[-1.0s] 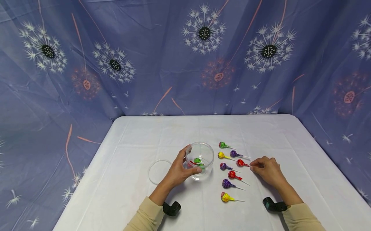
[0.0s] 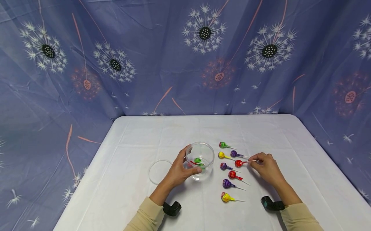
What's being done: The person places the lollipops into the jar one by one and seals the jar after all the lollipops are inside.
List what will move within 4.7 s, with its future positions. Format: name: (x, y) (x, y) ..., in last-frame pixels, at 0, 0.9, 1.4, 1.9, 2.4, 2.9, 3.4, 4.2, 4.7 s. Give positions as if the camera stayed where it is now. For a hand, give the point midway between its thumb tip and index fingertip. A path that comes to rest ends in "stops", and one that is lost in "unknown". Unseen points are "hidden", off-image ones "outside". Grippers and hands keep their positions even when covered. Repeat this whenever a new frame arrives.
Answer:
red lollipop: (239, 164) (238, 156) (222, 148) (208, 150) (200, 156) (197, 161) (197, 163) hidden hidden
right hand: (253, 162) (244, 149) (227, 140) (211, 142) (201, 150) (199, 155) (198, 157) (219, 152) (235, 166)

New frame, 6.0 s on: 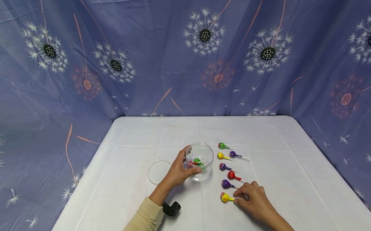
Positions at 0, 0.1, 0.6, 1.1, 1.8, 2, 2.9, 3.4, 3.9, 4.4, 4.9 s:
yellow lollipop: (225, 198) (225, 198) (226, 198) (225, 197) (224, 195) (225, 192) (211, 165) (204, 151) (198, 155) (197, 157) (199, 161)
right hand: (238, 200) (238, 201) (238, 202) (237, 199) (231, 192) (230, 188) unknown

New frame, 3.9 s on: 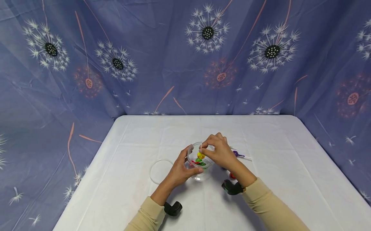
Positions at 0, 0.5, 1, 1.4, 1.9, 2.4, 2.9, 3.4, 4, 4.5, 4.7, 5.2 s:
purple lollipop: (229, 184) (229, 184) (229, 184) (229, 184) (229, 184) (229, 184) (229, 184) (229, 184) (229, 184) (229, 184) (231, 184) (232, 171)
right hand: (203, 151) (202, 151) (207, 148) (220, 150) (232, 158) (239, 171) (242, 185) (242, 189) (242, 190) (243, 184) (242, 182) (238, 167)

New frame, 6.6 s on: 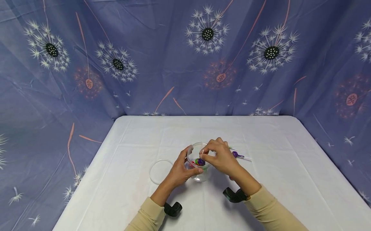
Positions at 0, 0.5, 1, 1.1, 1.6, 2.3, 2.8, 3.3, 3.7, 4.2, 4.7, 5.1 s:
purple lollipop: (201, 162) (203, 165) (202, 170) (202, 172) (202, 177) stops

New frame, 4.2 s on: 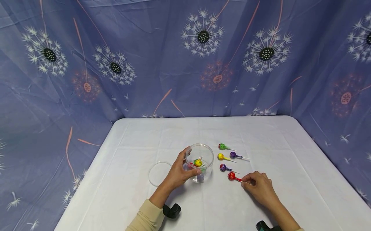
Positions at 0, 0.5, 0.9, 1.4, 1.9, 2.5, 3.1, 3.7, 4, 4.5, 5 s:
red lollipop: (232, 176) (232, 177) (232, 175) (237, 174) (226, 165) (210, 152) (201, 153) (199, 155) stops
right hand: (246, 184) (248, 180) (246, 174) (242, 167) unknown

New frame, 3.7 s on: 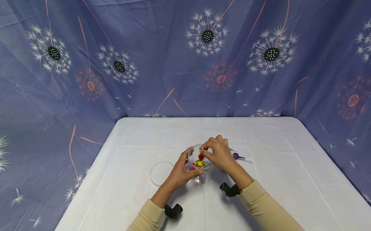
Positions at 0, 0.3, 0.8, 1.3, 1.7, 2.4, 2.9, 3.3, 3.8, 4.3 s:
right hand: (204, 151) (204, 150) (217, 145) (230, 148) (240, 154) (239, 168) (239, 172) (238, 173) (239, 171) (238, 167)

